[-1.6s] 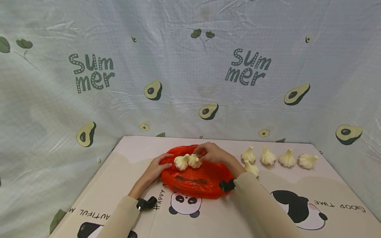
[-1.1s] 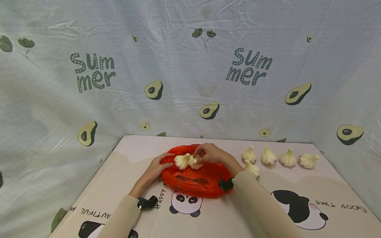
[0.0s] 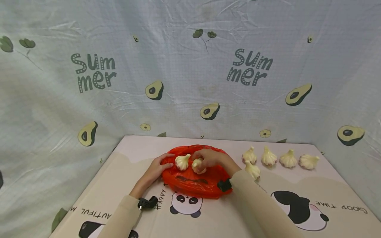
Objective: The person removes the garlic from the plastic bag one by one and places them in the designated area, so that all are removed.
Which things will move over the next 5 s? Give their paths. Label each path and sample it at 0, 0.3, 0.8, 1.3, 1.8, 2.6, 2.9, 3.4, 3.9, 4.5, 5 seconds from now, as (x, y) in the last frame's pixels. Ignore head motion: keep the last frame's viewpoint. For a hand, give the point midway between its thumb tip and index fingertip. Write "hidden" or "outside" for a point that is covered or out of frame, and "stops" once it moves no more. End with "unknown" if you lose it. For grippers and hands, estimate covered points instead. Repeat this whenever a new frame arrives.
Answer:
white garlic bulb: (198, 166) (199, 166) (199, 163) (203, 161) (206, 159) (216, 157) (221, 158) (232, 159) (240, 159) (248, 158) (253, 158)
right hand: (191, 166) (192, 167) (193, 164) (197, 161) (200, 159) (209, 157) (215, 158) (225, 159) (235, 158) (242, 157) (248, 156)

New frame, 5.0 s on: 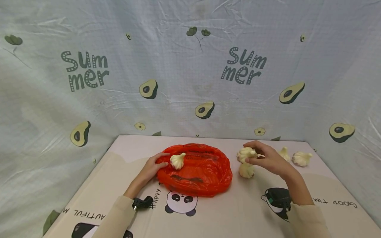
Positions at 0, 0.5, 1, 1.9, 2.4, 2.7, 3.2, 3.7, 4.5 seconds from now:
white garlic bulb: (247, 156) (250, 156) (253, 156) (258, 155) (260, 155) (262, 156) (265, 155) (268, 156) (271, 160)
right hand: (242, 154) (245, 153) (247, 152) (252, 151) (254, 151) (256, 151) (260, 150) (262, 152) (265, 156)

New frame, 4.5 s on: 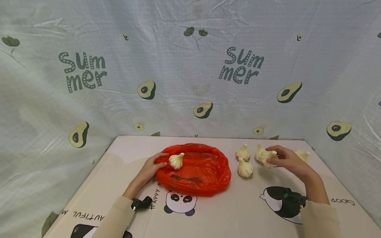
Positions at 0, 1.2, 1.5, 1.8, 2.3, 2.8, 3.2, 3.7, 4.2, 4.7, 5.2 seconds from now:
white garlic bulb: (269, 159) (270, 164) (270, 165) (270, 166) (269, 167) stops
right hand: (263, 155) (264, 160) (264, 161) (264, 162) (264, 163) stops

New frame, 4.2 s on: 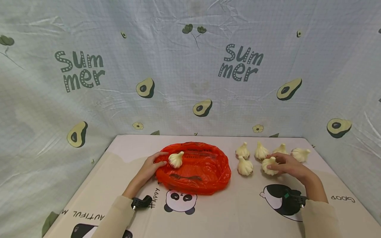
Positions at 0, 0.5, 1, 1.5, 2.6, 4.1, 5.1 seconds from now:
right hand: (264, 162) (263, 162) (263, 164) (265, 166) (265, 165) (268, 156) (254, 146)

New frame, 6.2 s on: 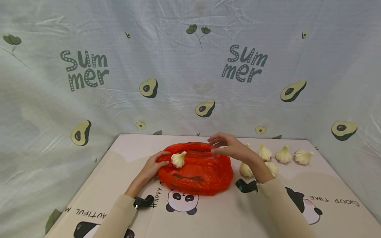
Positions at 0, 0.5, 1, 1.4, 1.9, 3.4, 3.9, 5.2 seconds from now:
white garlic bulb: (178, 160) (178, 160) (178, 160) (178, 160) (179, 160) (185, 163) (186, 160) (195, 154)
right hand: (207, 146) (190, 149) (182, 153) (180, 155) (181, 155) (179, 160) (179, 157) (188, 152)

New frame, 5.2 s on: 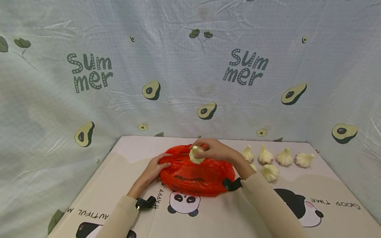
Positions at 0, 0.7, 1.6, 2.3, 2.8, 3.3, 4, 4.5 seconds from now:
white garlic bulb: (196, 155) (212, 154) (239, 155) (264, 157) (277, 157) (288, 158) (295, 161) (297, 164)
right hand: (190, 154) (205, 154) (233, 154) (258, 154) (271, 153) (283, 154) (291, 157) (292, 159)

